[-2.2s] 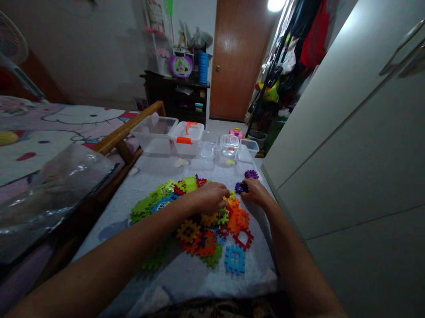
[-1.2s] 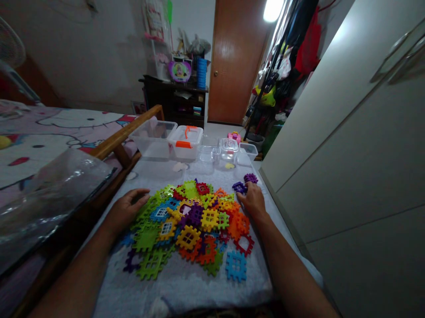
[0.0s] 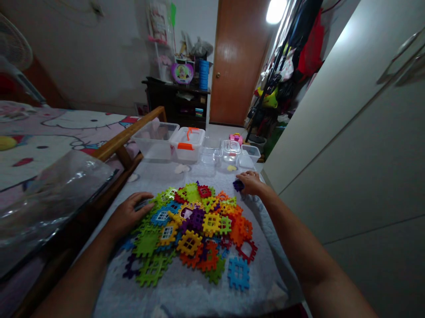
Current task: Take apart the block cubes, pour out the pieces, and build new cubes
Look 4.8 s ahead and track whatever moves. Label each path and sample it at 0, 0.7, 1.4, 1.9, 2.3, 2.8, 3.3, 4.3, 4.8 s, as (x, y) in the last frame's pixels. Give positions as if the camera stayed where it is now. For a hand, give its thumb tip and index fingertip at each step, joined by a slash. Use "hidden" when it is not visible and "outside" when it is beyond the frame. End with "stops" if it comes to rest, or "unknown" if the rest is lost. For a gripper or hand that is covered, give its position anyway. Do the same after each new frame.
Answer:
orange square tile: hidden hidden hidden hidden hidden (240, 209) (241, 208) (247, 205) (248, 204)
right hand: (244, 191)/(236, 179) (251, 185)/(244, 170) (255, 189)/(248, 180) (249, 189)/(241, 174) (243, 189)/(236, 181) (232, 207)/(226, 198) (238, 206)/(237, 204) (251, 205)/(246, 196) (253, 210)/(252, 204)

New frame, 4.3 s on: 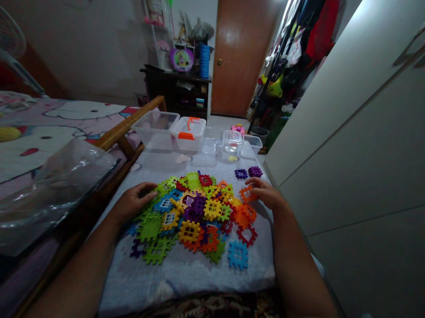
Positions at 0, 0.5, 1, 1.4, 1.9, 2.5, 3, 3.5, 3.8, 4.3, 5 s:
orange square tile: (247, 193) (248, 193) (250, 198) (248, 193) (245, 184) (227, 174) stops
right hand: (252, 194)/(246, 185) (253, 199)/(252, 193) (252, 209)/(249, 197) (250, 199)/(244, 189) (245, 191)/(244, 182) (231, 179)/(227, 169) (239, 174)/(235, 168) (230, 179)/(228, 172) (229, 179)/(229, 172) (228, 176)/(225, 167) (244, 190)/(237, 191)

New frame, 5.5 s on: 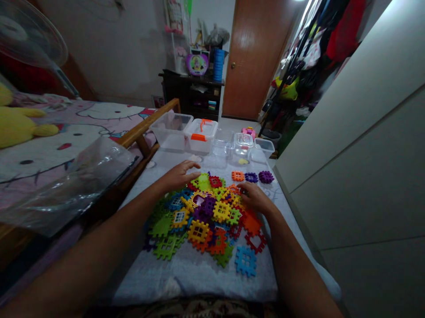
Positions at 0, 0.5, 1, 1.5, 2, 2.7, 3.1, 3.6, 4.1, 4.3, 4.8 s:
dark violet square tile: hidden hidden hidden hidden (246, 194) (258, 189) (252, 175) stops
left hand: (201, 174)/(201, 171) (214, 189)/(214, 188) (189, 184)/(190, 178) (165, 183)/(166, 183) (164, 184)/(164, 185) (164, 187)/(164, 185) stops
right hand: (242, 194)/(236, 189) (242, 194)/(236, 192) (234, 202)/(227, 199) (240, 206)/(228, 190) (246, 200)/(240, 187) (257, 196)/(254, 183) (255, 181)/(251, 171) (253, 182)/(249, 174) (253, 184)/(249, 174) (253, 184)/(249, 174) (234, 195)/(231, 183)

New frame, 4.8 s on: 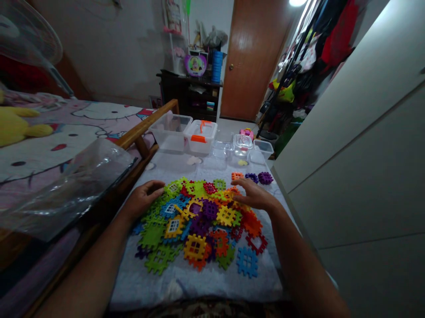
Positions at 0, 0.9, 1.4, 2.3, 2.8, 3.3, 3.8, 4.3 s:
purple square tile: (210, 208) (210, 208) (210, 208) (230, 189) (228, 195) (227, 201) (228, 199) (237, 190)
right hand: (235, 197)/(231, 184) (247, 203)/(241, 190) (218, 215)/(216, 199) (229, 200)/(225, 183) (228, 202)/(226, 185) (229, 212)/(224, 196) (228, 208)/(225, 192) (236, 198)/(235, 186)

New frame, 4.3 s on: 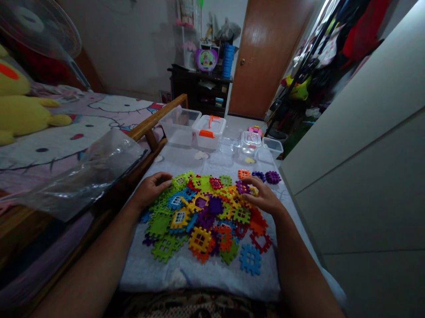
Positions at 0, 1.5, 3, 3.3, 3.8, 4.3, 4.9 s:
purple square tile: (243, 187) hidden (273, 175) stops
right hand: (242, 195)/(241, 183) (252, 181)/(246, 170) (237, 195)/(229, 182) (241, 196)/(231, 184) (238, 194)/(230, 185) (230, 182)/(224, 177) (224, 186)/(224, 178)

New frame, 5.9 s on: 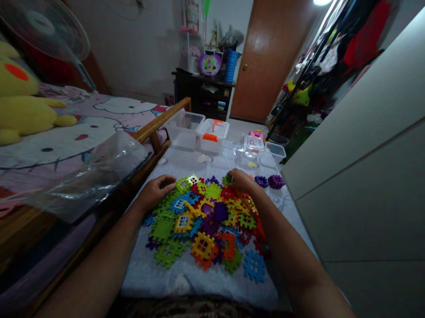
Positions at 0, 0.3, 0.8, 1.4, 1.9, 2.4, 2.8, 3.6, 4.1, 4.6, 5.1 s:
lime green square tile: (213, 191) (213, 191) (213, 191) (231, 165) (231, 176) (231, 175) (231, 177) (232, 176) (231, 177) (229, 176) (234, 166)
right hand: (230, 185)/(227, 178) (224, 185)/(221, 177) (219, 193)/(213, 188) (234, 167)/(231, 164) (233, 179)/(232, 171) (236, 180)/(234, 170) (236, 178)/(233, 169) (234, 181)/(232, 171) (233, 182)/(232, 171) (231, 181)/(231, 173) (234, 172)/(233, 163)

